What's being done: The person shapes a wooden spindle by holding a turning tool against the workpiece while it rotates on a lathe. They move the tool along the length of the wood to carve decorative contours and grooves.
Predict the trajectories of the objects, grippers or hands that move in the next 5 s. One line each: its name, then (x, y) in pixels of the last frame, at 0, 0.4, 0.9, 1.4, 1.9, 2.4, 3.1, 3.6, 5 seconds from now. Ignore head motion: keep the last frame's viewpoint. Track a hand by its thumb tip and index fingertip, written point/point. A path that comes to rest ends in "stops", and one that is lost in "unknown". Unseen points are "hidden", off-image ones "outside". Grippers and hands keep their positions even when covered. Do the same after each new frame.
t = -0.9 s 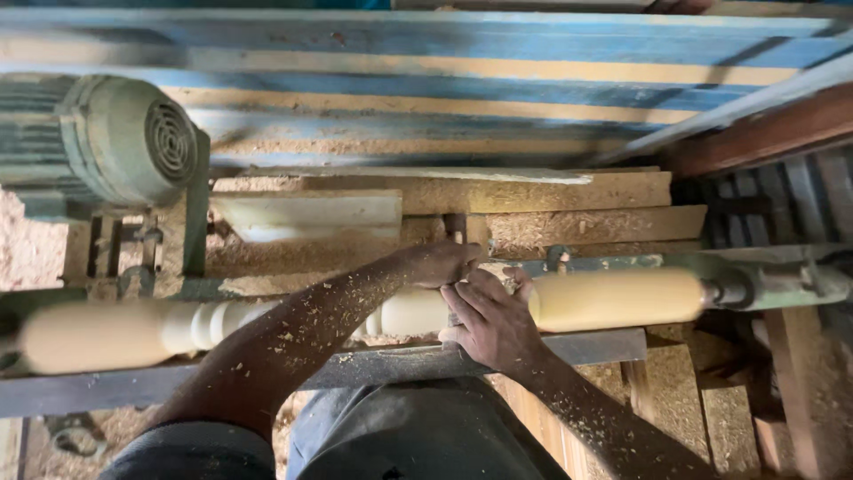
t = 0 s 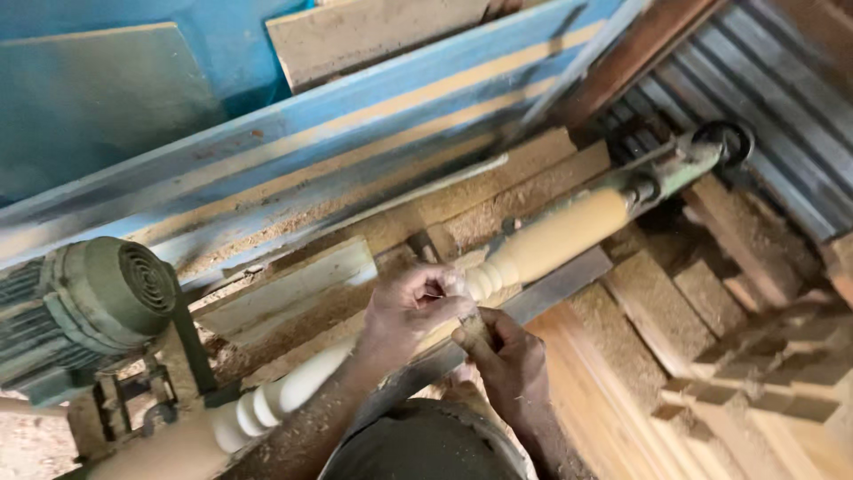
narrow folded sandpaper strip: (472, 315) (491, 384) (507, 369) (497, 338) (498, 322) (516, 338) (481, 315) stops
left hand: (454, 288)/(456, 287) (454, 299)/(471, 316) (480, 336)/(487, 340) (491, 336)/(491, 330) (498, 335)/(498, 316) (514, 337)/(517, 322) (480, 324)/(478, 309) (483, 295)/(481, 297) (471, 305)/(476, 299)
right hand: (461, 334)/(467, 324) (486, 354)/(463, 345) (497, 350)/(479, 349) (483, 312)/(481, 327) (490, 307)/(485, 320) (510, 327)/(496, 323) (483, 340)/(490, 325) (484, 342)/(489, 317) (480, 340)/(488, 316)

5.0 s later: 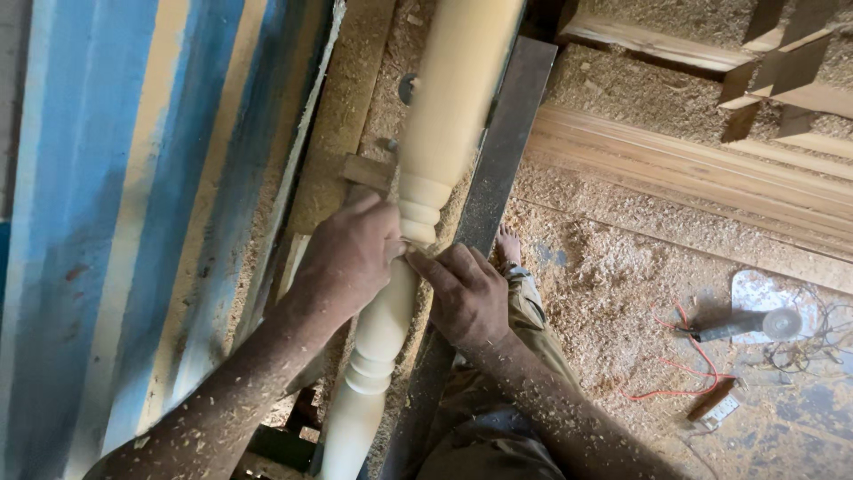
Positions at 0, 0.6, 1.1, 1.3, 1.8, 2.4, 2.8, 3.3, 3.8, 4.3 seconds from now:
narrow folded sandpaper strip: (405, 249) (413, 251) (409, 247) (405, 249) (397, 251) (396, 258) (394, 259) (392, 265) (394, 266) (400, 252)
left hand: (391, 247)/(388, 239) (388, 247)/(391, 249) (394, 245)/(393, 242) (395, 251)/(384, 244) (391, 256)/(382, 232) (390, 263)/(371, 256) (388, 266)/(369, 257) (387, 273)/(365, 267) (387, 274)/(365, 268) (383, 246)/(379, 235)
right hand: (430, 275)/(412, 252) (426, 273)/(411, 249) (425, 274)/(410, 251) (430, 278)/(408, 253) (428, 284)/(404, 256) (429, 284)/(399, 264) (430, 287)/(395, 266) (432, 294)/(392, 275) (429, 292)/(395, 276) (424, 284)/(399, 257)

